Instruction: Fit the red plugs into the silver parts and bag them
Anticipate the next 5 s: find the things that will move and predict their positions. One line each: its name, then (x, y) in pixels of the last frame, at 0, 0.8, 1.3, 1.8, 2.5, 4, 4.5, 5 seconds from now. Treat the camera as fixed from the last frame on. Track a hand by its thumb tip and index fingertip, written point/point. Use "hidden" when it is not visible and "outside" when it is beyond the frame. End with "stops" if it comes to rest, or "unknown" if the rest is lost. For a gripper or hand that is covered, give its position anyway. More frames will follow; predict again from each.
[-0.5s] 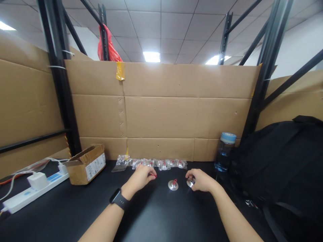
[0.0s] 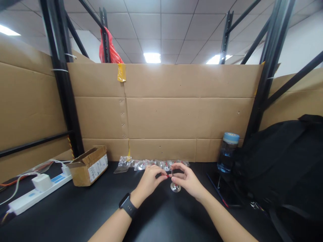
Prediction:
red plug: (167, 176) (166, 174) (168, 172) (162, 173) (162, 187) (167, 175) stops
silver disc: (172, 173) (168, 174) (170, 173) (164, 174) (165, 192) (169, 176) (170, 179) (171, 178)
silver disc with red plug: (176, 187) (176, 187) (176, 187) (176, 187) (176, 186) (172, 175) stops
left hand: (168, 177)/(167, 178) (165, 174)/(167, 176) (169, 176)/(169, 177) (166, 173)/(166, 176) (164, 188)/(163, 190) (168, 175)/(168, 175) (167, 178)/(167, 175) (138, 168)/(141, 163)
right hand: (173, 180)/(173, 167) (169, 181)/(170, 173) (173, 174)/(171, 179) (173, 182)/(174, 186) (179, 186)/(176, 187) (171, 177)/(173, 178) (172, 180)/(170, 172) (173, 179)/(171, 172)

